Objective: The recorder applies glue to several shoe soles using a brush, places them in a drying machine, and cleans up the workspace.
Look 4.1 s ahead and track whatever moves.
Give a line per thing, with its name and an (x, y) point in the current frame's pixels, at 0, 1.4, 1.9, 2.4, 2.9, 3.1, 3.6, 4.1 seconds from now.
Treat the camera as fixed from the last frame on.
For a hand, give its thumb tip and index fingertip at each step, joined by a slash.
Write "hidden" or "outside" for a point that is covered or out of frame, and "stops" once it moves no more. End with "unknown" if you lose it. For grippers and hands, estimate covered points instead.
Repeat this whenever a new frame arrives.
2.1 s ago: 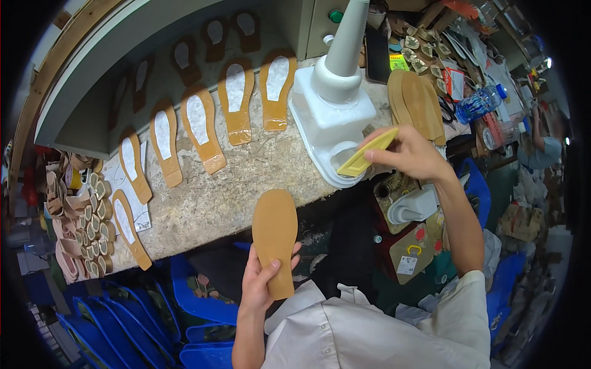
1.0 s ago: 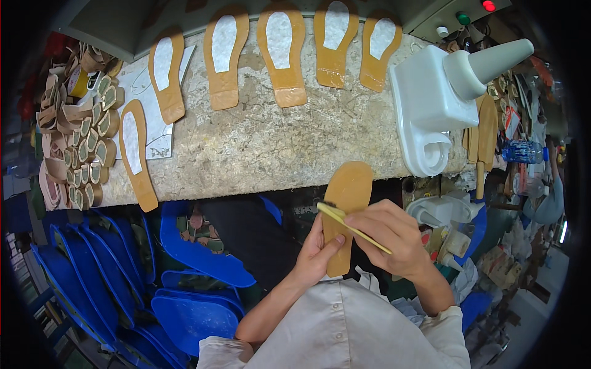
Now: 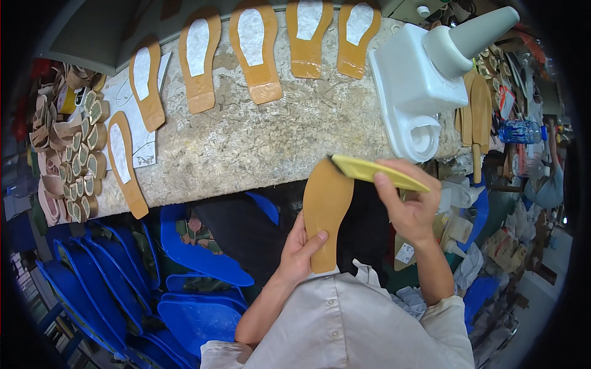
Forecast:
tan shoe sole: (326, 212) (317, 198) (315, 197) (328, 194) (330, 192) (332, 192) hidden hidden
yellow glue brush: (377, 173) (458, 154) (439, 137) (351, 222) (354, 216) (345, 246) (356, 256) (358, 268)
left hand: (325, 234)/(321, 203) (318, 225)/(307, 192) (281, 228)/(300, 193) (262, 214)/(317, 185) (265, 208)/(324, 186) (269, 206)/(323, 182) unknown
right hand: (383, 168)/(384, 155) (457, 165)/(459, 154) (446, 139)/(437, 130) (357, 219)/(352, 202) (355, 229)/(348, 216) (355, 249)/(348, 238) (361, 266)/(353, 253) (365, 280)/(357, 275)

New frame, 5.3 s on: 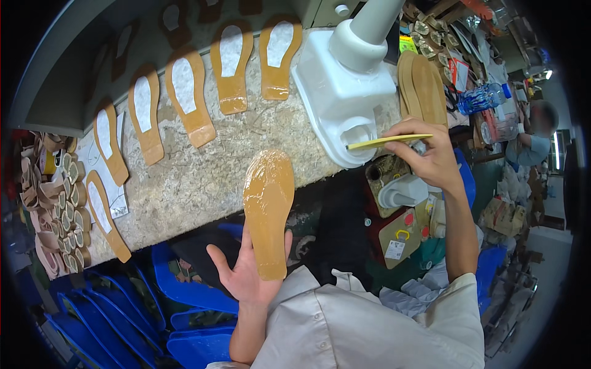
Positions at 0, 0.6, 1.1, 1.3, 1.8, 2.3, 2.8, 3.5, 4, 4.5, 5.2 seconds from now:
tan shoe sole: (268, 212) (269, 209) (267, 212) (268, 210) (267, 210) (267, 209) (265, 207) (265, 208) (264, 209) (261, 209) (240, 191)
yellow glue brush: (388, 140) (309, 245) (324, 251) (315, 253) (321, 214) (320, 224) (327, 188) (293, 233) (308, 220) (297, 215) (322, 173)
left hand: (207, 247)/(256, 210) (208, 249)/(259, 208) (209, 249)/(259, 209) (208, 248)/(259, 209) (206, 251)/(257, 210) (205, 250)/(255, 211) (205, 251)/(256, 210) (210, 248)/(262, 208) (207, 247)/(260, 206) (206, 247)/(257, 205) (234, 197)/(217, 166)
right hand: (392, 146)/(389, 136) (319, 247)/(307, 242) (333, 255)/(315, 249) (330, 252)/(313, 245) (336, 226)/(319, 215) (334, 224)/(321, 217) (332, 189)/(328, 175) (305, 245)/(289, 231) (311, 231)/(304, 218) (303, 221)/(302, 207) (333, 182)/(328, 164)

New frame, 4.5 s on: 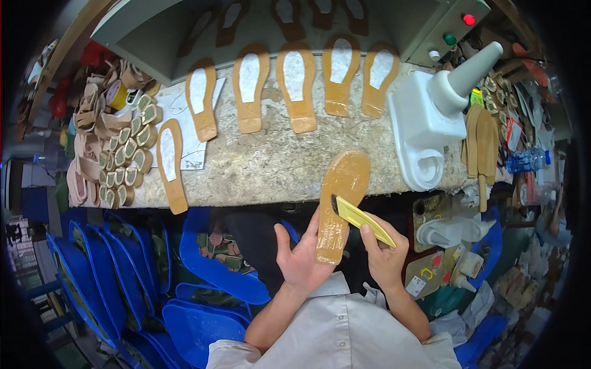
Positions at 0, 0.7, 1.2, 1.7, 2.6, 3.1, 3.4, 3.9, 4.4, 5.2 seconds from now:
tan shoe sole: (340, 205) (339, 179) (330, 178) stops
yellow glue brush: (362, 220) (393, 190) (412, 197) (418, 208) (408, 204) (412, 226) (337, 164) (334, 190) (395, 193) (389, 200)
white insole pad: hidden hidden hidden hidden (98, 71) (114, 83) (243, 131) (273, 180) (345, 176) (336, 217)
left hand: (273, 224)/(330, 202) (324, 186)/(308, 157) (131, 96)/(131, 95) (142, 86)/(143, 91) (98, 79)/(99, 80) (115, 96)/(116, 90) (229, 165)/(221, 143) (269, 203)/(264, 196) (103, 88)/(106, 78) (324, 219)/(322, 208)
right hand: (367, 227)/(368, 215) (401, 201)/(400, 185) (420, 207)/(422, 188) (422, 223)/(427, 205) (417, 218)/(418, 202) (424, 205)/(401, 204) (286, 182)/(297, 147) (296, 200)/(293, 192) (356, 191)/(354, 179) (353, 204)/(352, 191)

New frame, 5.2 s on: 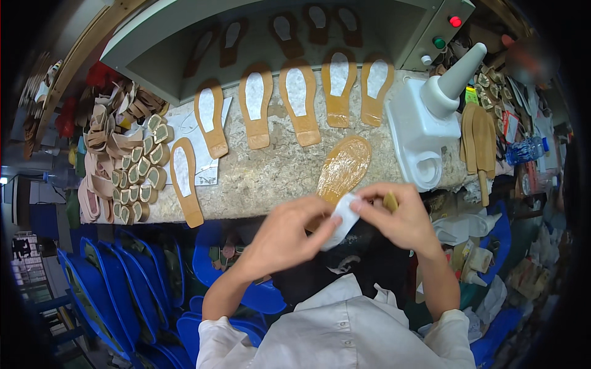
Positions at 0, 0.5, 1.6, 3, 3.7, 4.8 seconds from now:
tan shoe sole: (339, 177) (339, 177) (335, 183) (347, 186) (346, 197) (184, 100)
yellow glue brush: (390, 200) (368, 140) (467, 173) (367, 217) (449, 203) (446, 208)
white insole pad: (342, 220) (342, 172) (338, 171) (350, 173) (346, 183) (179, 89)
left hand: (331, 223)/(328, 213) (319, 194)/(331, 180) (296, 231)/(308, 220) (325, 216)/(348, 211) (322, 202)/(354, 202) (169, 103)/(203, 104)
right hand: (356, 206)/(355, 194) (357, 153)/(363, 147) (466, 176)/(463, 165) (374, 228)/(370, 207) (459, 207)/(455, 193) (456, 211)/(449, 199)

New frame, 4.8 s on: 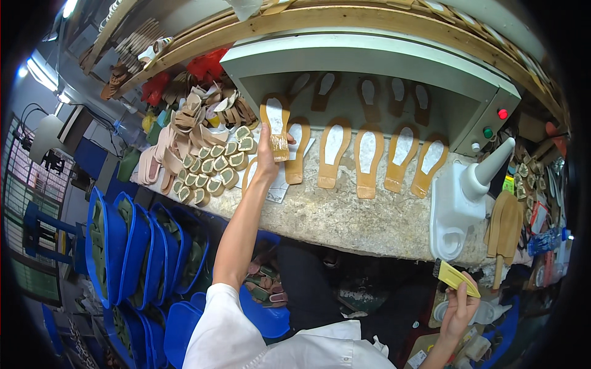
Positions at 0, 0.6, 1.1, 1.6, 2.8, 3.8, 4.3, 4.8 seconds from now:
tan shoe sole: (276, 127) (278, 125) (281, 142) stops
yellow glue brush: (456, 278) (456, 281) (451, 277) (465, 276) (452, 238) hidden hidden hidden
white insole pad: (274, 116) (277, 114) (280, 134) stops
white cone cap of glue pot: (486, 170) (486, 170) (486, 170) (486, 170) (483, 232) (458, 237) stops
left hand: (262, 124)/(289, 136) (267, 121)/(282, 128) (263, 128)/(268, 145) (276, 159)/(271, 151) (342, 232)/(342, 217) (340, 229)/(342, 213) stops
right hand: (465, 284)/(462, 273) (463, 286)/(461, 276) (460, 283)/(458, 272) (468, 281)/(473, 270) (475, 237)/(488, 222) (472, 225)/(487, 175) (508, 219)/(519, 203) (483, 228)/(510, 209)

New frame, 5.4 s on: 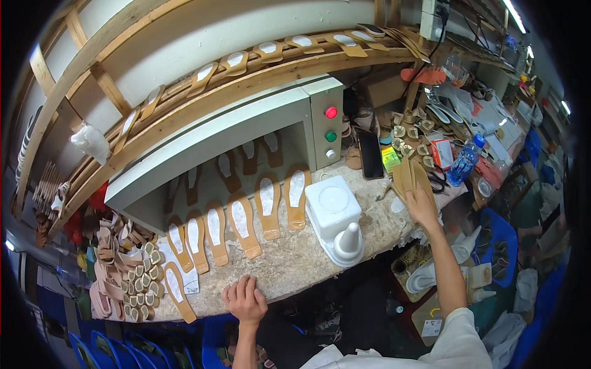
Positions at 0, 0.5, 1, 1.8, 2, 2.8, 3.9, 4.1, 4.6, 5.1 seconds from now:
stack of tan soles: (412, 183) (409, 182) (410, 184) (428, 190) (406, 275) (309, 333) (271, 331) (277, 328) (276, 324) (266, 324)
wooden-handled hammer: (426, 227) (426, 227) (426, 227) (426, 227) (426, 227) (426, 227) (395, 205) (391, 208) (385, 222) (385, 222)
left hand: (258, 290)/(254, 279) (255, 287)/(252, 277) (258, 287)/(253, 277) (259, 286)/(255, 275) (296, 306)/(286, 284) (311, 342)/(288, 293) (255, 323)/(268, 314) (263, 318)/(276, 309) (262, 313)/(275, 306) (252, 312)/(265, 306)
right hand: (409, 192)/(412, 178) (407, 190)/(419, 168) (404, 188)/(423, 170) (422, 197)/(425, 184) (401, 282)/(385, 274) (301, 316)/(292, 322) (402, 228)/(408, 216) (397, 233)/(404, 221) (403, 206)/(401, 196) (402, 209)/(399, 201)

